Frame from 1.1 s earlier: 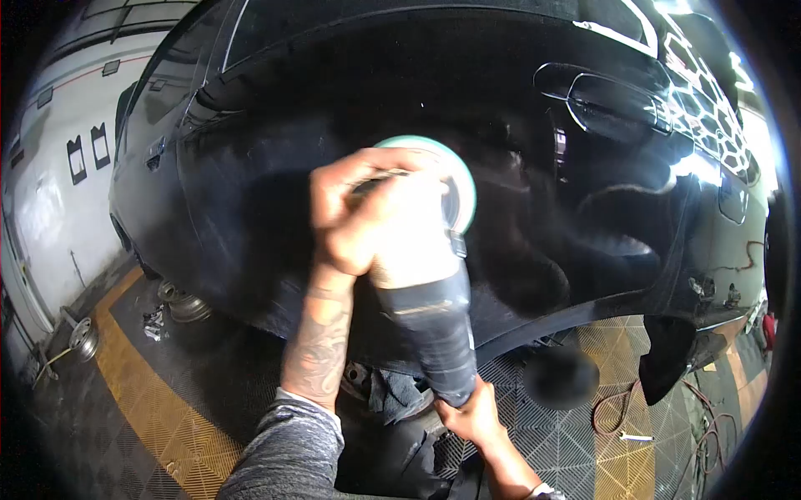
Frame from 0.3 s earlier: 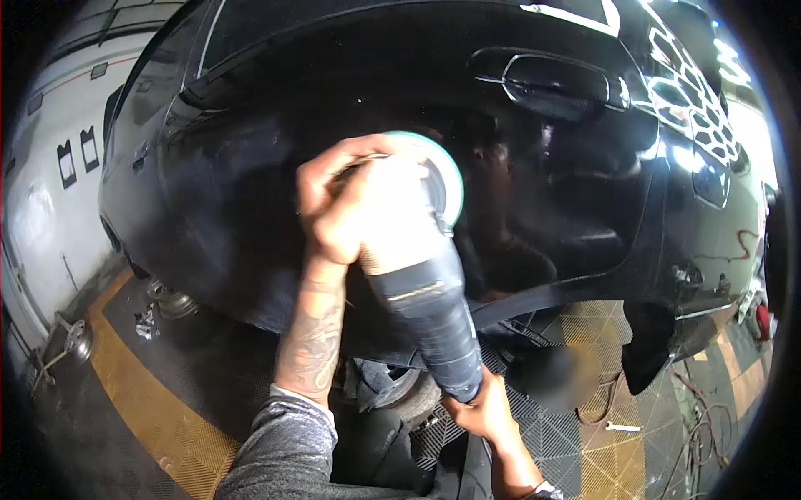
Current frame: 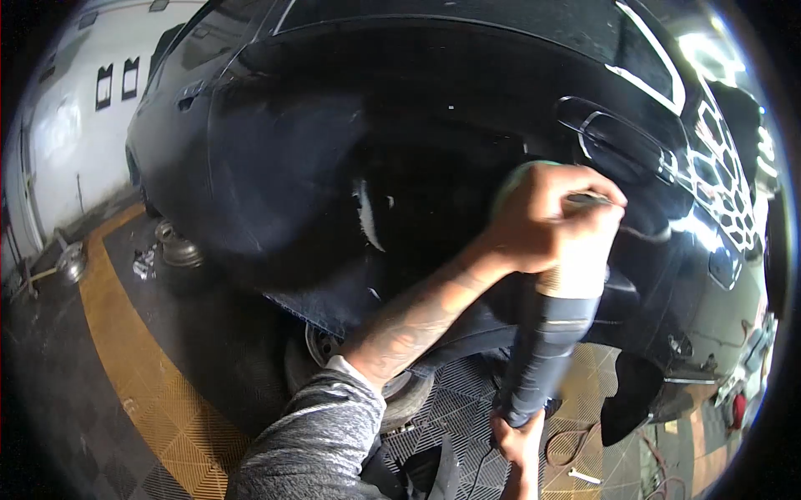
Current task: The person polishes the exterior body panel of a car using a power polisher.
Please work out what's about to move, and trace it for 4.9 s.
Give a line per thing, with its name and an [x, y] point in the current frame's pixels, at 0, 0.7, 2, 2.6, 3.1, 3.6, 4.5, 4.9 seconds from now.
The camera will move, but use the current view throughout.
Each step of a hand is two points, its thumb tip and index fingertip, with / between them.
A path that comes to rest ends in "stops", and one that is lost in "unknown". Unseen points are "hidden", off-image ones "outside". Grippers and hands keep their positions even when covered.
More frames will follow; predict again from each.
power polisher with green pad: [566, 290] [451, 251] [365, 208] [389, 224] [541, 310] [528, 318] [365, 263] [473, 346]
left hand: [608, 217]/[615, 204] [460, 158]/[487, 155] [350, 112]/[389, 111] [384, 131]/[426, 120] [599, 258]/[612, 249] [587, 269]/[596, 265] [356, 189]/[390, 183] [508, 316]/[522, 313]
right hand: [498, 411]/[504, 411] [400, 370]/[416, 361] [337, 331]/[355, 326] [367, 354]/[387, 338] [442, 399]/[458, 391] [427, 402]/[444, 393] [346, 361]/[372, 353] [399, 401]/[418, 403]

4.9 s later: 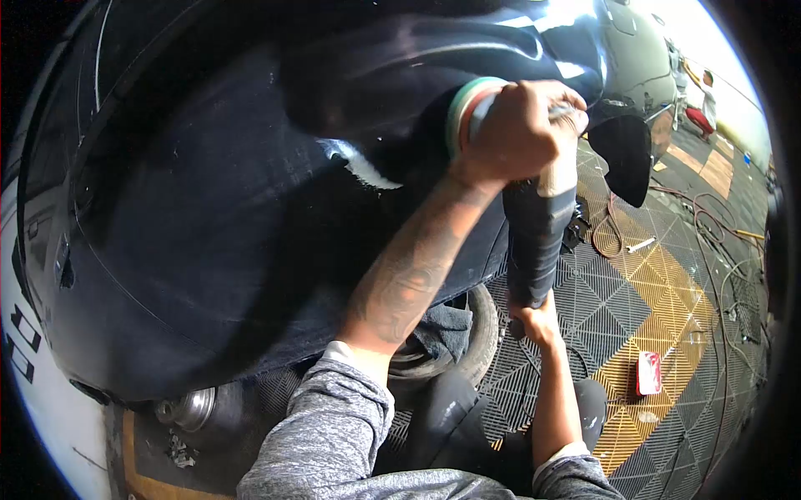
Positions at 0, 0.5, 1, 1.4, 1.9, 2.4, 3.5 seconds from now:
power polisher with green pad: [541, 190] [397, 248] [519, 213] [493, 235] [433, 272] [480, 234] [470, 287]
left hand: [579, 119]/[579, 113] [356, 198]/[373, 160] [563, 167]/[565, 156] [541, 215]/[543, 187] [439, 266]/[438, 238] [511, 210]/[517, 188] [502, 284]/[501, 271]
right hand: [510, 305]/[520, 292] [453, 328]/[456, 307] [500, 317]/[502, 308] [479, 331]/[482, 318] [482, 331]/[484, 316] [498, 327]/[498, 317] [474, 350]/[472, 345]

